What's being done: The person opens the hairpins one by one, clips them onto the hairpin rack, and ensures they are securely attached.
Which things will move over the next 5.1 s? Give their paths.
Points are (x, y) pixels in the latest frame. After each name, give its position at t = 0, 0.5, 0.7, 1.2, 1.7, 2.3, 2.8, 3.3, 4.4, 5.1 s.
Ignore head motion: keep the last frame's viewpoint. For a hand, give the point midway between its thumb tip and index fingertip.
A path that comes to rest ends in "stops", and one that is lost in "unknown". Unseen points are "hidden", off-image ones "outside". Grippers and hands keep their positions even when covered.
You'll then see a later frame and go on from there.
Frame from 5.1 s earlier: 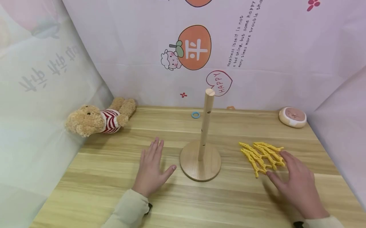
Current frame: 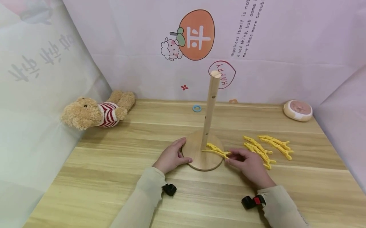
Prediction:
yellow hairpin: (216, 150) (213, 149) (213, 150) (212, 149) (211, 150) (207, 149) stops
right hand: (229, 156) (225, 155) (225, 155) (224, 155) (223, 154) (219, 153) (219, 152) (227, 154) (271, 146) (291, 148)

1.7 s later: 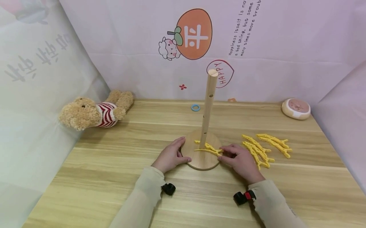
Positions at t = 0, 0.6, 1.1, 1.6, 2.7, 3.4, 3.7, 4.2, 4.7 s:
yellow hairpin: (277, 145) (277, 145) (277, 145) (277, 145) (277, 145) (277, 145) (276, 144) (275, 141) (262, 141)
right hand: (222, 153) (218, 152) (218, 152) (226, 153) (269, 145) (290, 146) (290, 149) (289, 150) (276, 150)

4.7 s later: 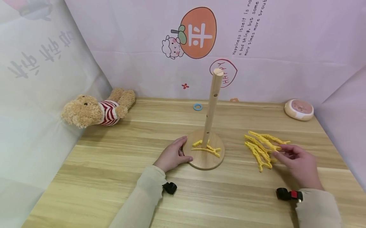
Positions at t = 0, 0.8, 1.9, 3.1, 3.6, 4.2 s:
yellow hairpin: (265, 141) (239, 144) (220, 146) (213, 145) stops
right hand: (279, 151) (254, 154) (235, 154) (227, 151) stops

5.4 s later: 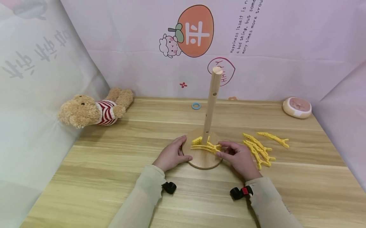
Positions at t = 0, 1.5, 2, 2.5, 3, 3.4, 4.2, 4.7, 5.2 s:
yellow hairpin: (274, 137) (274, 137) (274, 137) (273, 138) (275, 130) (258, 129) (234, 137) (224, 140) (219, 142)
right hand: (221, 149) (279, 138) (289, 138) (286, 143) (287, 138) (271, 138) (248, 144) (239, 147) (234, 149)

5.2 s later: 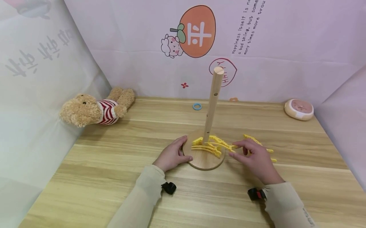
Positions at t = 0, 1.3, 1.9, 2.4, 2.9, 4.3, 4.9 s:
yellow hairpin: (220, 142) (212, 142) (209, 141) stops
right hand: (234, 150) (228, 149) (222, 148) (223, 147) (222, 147) (250, 147) (271, 151)

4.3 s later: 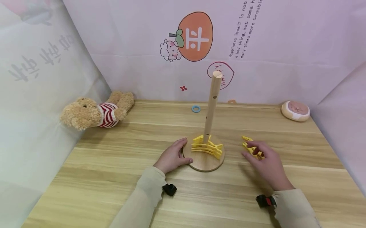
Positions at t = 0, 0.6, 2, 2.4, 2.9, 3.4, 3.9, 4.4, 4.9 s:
yellow hairpin: (253, 142) (253, 142) (257, 137) (244, 138) (229, 140) (222, 141) (218, 141) (215, 140) (211, 140)
right hand: (247, 148) (268, 151) (273, 142) (258, 145) (245, 148) (237, 149) (234, 148) (230, 146) (224, 145)

